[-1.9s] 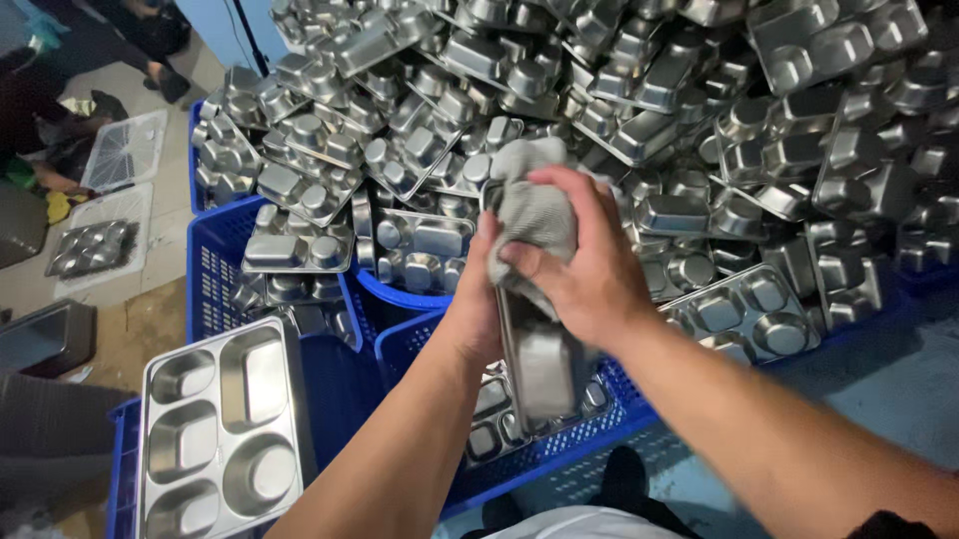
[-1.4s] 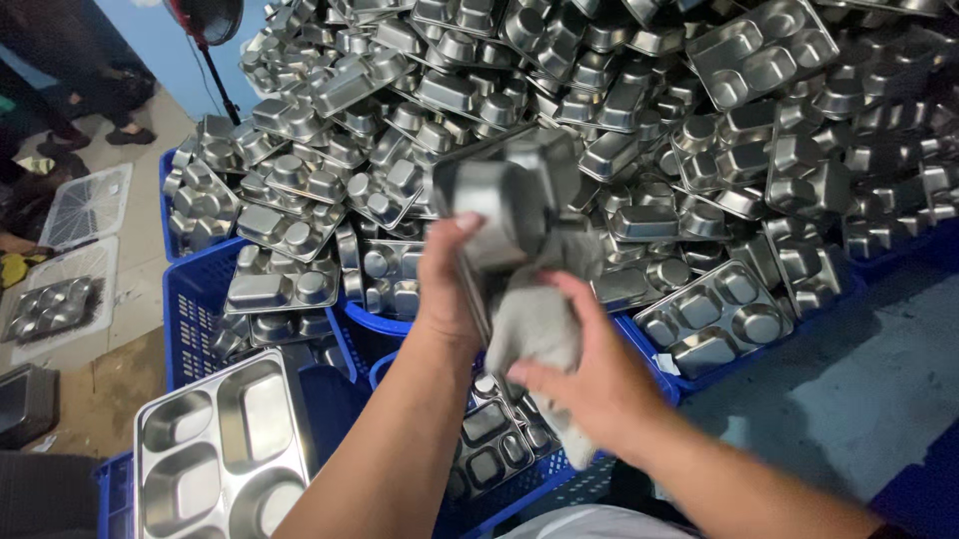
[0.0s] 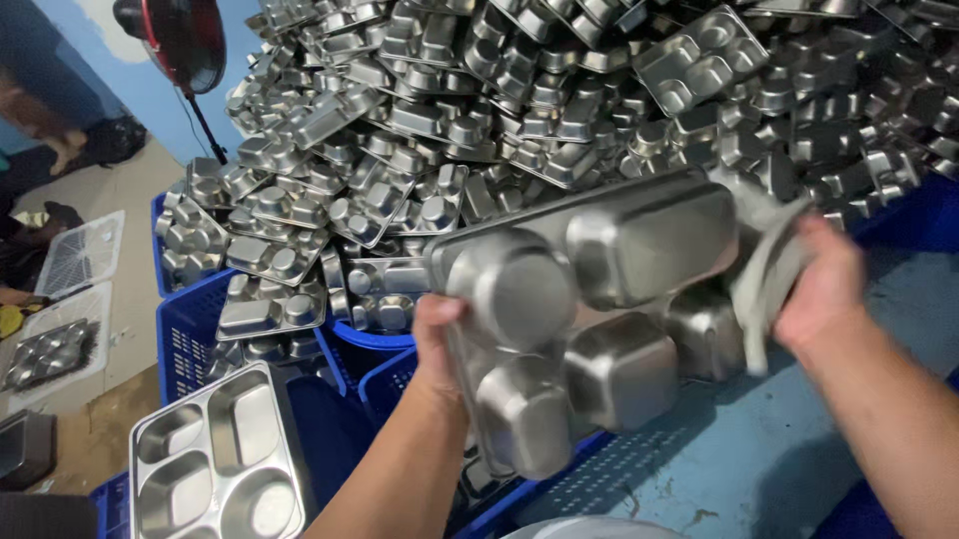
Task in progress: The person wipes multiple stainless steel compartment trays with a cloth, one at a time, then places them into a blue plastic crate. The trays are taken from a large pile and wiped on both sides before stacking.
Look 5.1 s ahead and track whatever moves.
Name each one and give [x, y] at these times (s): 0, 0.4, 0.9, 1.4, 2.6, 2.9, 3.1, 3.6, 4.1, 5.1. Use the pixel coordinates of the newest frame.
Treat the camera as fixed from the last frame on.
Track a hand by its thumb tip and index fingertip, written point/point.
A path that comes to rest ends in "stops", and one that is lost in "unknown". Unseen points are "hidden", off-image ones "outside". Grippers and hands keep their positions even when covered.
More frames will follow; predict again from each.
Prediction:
grey wiping cloth: [767, 269] [748, 201] [808, 338] [829, 390] [514, 408] [557, 162] [523, 298] [600, 315] [568, 306] [386, 476]
steel compartment tray: [592, 314] [654, 352] [622, 287] [680, 264] [619, 295] [484, 326] [460, 347] [466, 346] [474, 273] [304, 389]
left hand: [461, 304]/[534, 263] [638, 367]/[680, 293] [507, 255]/[556, 200] [711, 419]/[757, 251] [478, 256]/[532, 251] [320, 237]/[422, 234] [303, 271]/[400, 248] [307, 272]/[394, 262] [303, 234]/[378, 213] [269, 470]/[285, 458]
right hand: [802, 216]/[758, 213] [742, 221]/[736, 186] [796, 261]/[703, 297] [844, 235]/[729, 257] [509, 379]/[516, 331] [525, 275]/[503, 222] [500, 316]/[481, 282] [579, 293]/[592, 253] [568, 307]/[565, 273] [400, 427]/[389, 410]

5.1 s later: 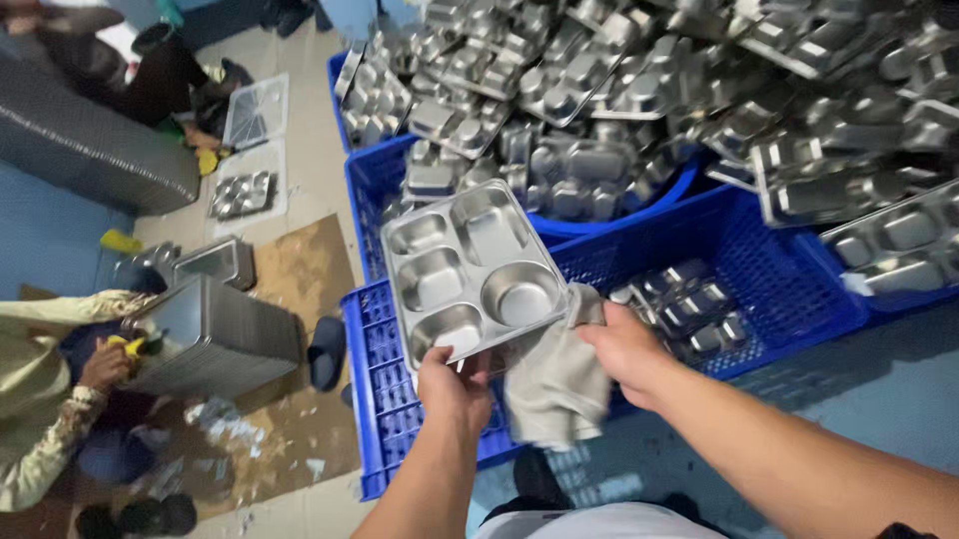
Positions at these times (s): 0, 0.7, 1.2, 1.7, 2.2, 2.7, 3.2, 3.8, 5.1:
grey wiping cloth: [557, 374] [671, 333] [731, 340] [869, 406] [829, 345] [796, 333] [807, 334] [808, 349] outside
steel compartment tray: [472, 277] [583, 377] stops
steel compartment tray: [677, 296] [677, 296] [677, 296] [677, 296] [677, 296] [677, 296] [694, 284] [673, 277] hidden
left hand: [441, 343]/[451, 335] [568, 294]/[634, 286] [765, 372]/[773, 356] [801, 452]/[798, 427] [646, 343]/[646, 340] [598, 283]/[602, 283] [656, 306]/[654, 309] [581, 280]/[593, 288] outside
right hand: [579, 333]/[565, 315] [763, 311]/[710, 278] [848, 386]/[808, 388] [919, 403]/[865, 390] [871, 343]/[828, 342] [834, 330]/[802, 335] [841, 332]/[814, 335] [846, 344]/[822, 348] outside

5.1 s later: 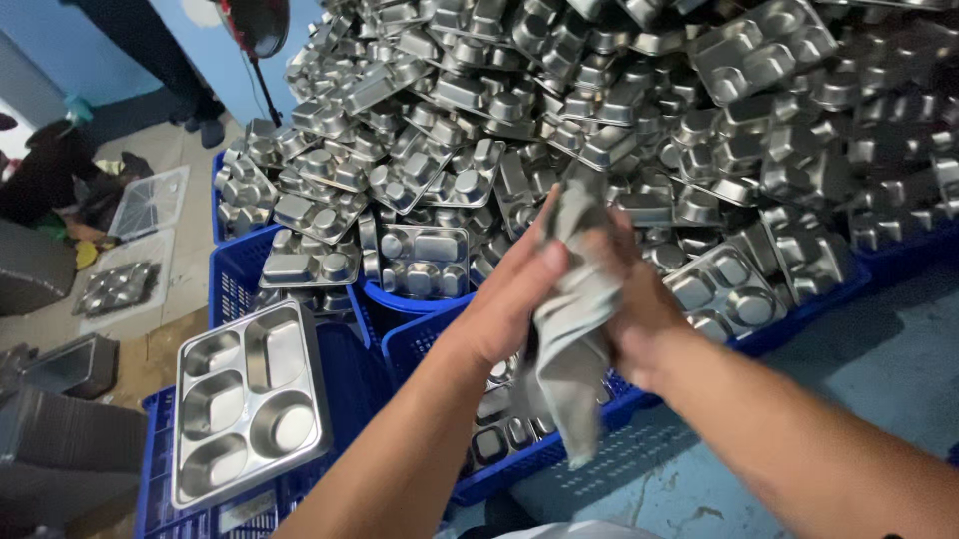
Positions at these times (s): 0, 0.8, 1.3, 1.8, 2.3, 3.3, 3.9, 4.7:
grey wiping cloth: [572, 322] [507, 361] [496, 398] [567, 257] [718, 134] [680, 143] [732, 313] [605, 393]
steel compartment tray: [562, 284] [517, 223] [385, 170] [398, 144] [441, 167] [533, 296] [499, 225] [592, 217]
left hand: [548, 250]/[570, 209] [463, 171]/[523, 174] [256, 106]/[354, 89] [276, 121]/[397, 86] [261, 139]/[372, 87] [481, 361]/[589, 187] [330, 163]/[424, 124] [503, 343]/[501, 199]
right hand: [579, 237]/[573, 220] [481, 400]/[517, 287] [492, 345]/[498, 314] [522, 282]/[586, 137] [674, 189]/[736, 106] [686, 121]/[671, 124] [698, 198]/[633, 218] [646, 253]/[630, 262]

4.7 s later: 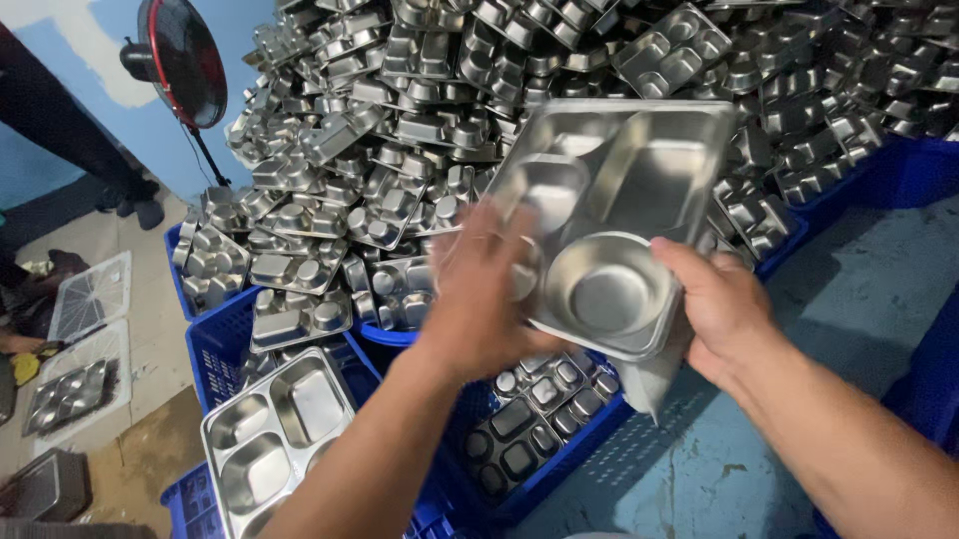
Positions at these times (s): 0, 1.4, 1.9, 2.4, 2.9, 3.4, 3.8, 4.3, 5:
grey wiping cloth: [659, 367] [527, 234] [615, 276] [672, 223] [698, 184] [605, 276] [633, 251] [481, 361] [434, 449]
steel compartment tray: [607, 217] [648, 308] [607, 314] [581, 289] [626, 304] [554, 271] [536, 264] [465, 272] [350, 434]
left hand: [565, 346]/[536, 219] [469, 240]/[534, 230] [491, 270]/[523, 230] [470, 256]/[502, 209] [481, 274]/[526, 247] [453, 258]/[482, 232] [437, 262]/[465, 235] [412, 268]/[394, 221] [361, 530]/[356, 537]
right hand: [664, 239]/[648, 249] [580, 200]/[574, 187] [592, 261]/[582, 236] [649, 244]/[676, 211] [695, 213]/[709, 173] [617, 303]/[618, 286] [628, 288]/[632, 262] [486, 369]/[472, 356] [461, 454]/[453, 433]

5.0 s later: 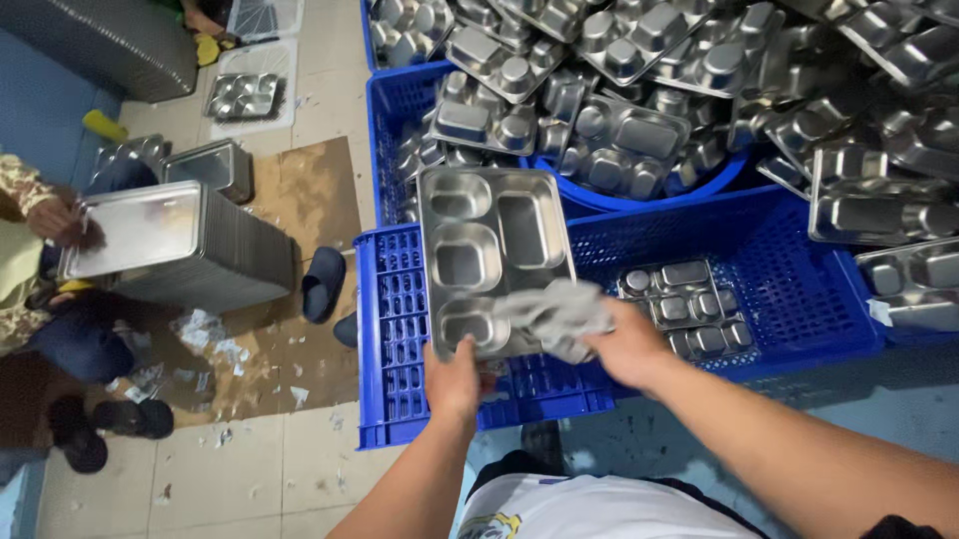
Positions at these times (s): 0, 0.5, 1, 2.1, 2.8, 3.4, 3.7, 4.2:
grey wiping cloth: [557, 314] [680, 258] outside [827, 381] [812, 372] [826, 387] [793, 380] [765, 396]
steel compartment tray: [494, 262] [474, 263] stops
steel compartment tray: [759, 400] [759, 400] [759, 400] [759, 400] [759, 400] [759, 400] [759, 400] [573, 322]
left hand: [465, 345]/[455, 347] [635, 267]/[646, 238] [933, 284]/[951, 283] [848, 323]/[855, 343] [803, 353]/[801, 351] [836, 440]/[838, 406] [680, 373]/[654, 354] [619, 330]/[590, 326]
right hand: [584, 334]/[582, 310] [754, 244]/[687, 222] outside [830, 391]/[836, 388] [810, 441]/[801, 427] [859, 400]/[820, 386] [824, 391]/[787, 366] [807, 407]/[774, 399]

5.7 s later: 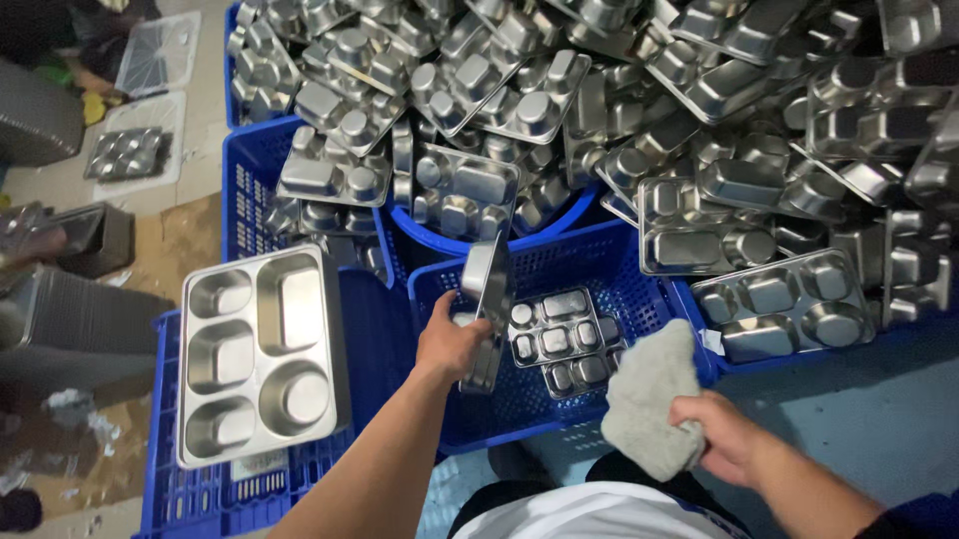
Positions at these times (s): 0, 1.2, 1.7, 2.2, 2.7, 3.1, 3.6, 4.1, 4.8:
grey wiping cloth: [653, 397] [762, 281] [848, 362] [632, 398] [481, 517] outside outside outside outside
steel compartment tray: [482, 314] [884, 437] outside outside outside outside [461, 538] outside outside
left hand: [489, 327]/[449, 292] [732, 297]/[665, 241] [793, 264]/[858, 300] [580, 236]/[743, 277] [508, 287]/[608, 322] [548, 369]/[645, 366] [411, 319]/[560, 297] [427, 380]/[576, 334] [246, 413]/[470, 372]
right hand: [671, 417]/[640, 404] [721, 339]/[740, 276] [802, 379]/[903, 294] [602, 394]/[667, 280] [466, 525]/[547, 417] outside/[562, 500] outside/[683, 529] [581, 496]/[621, 443] [794, 525]/[801, 469]

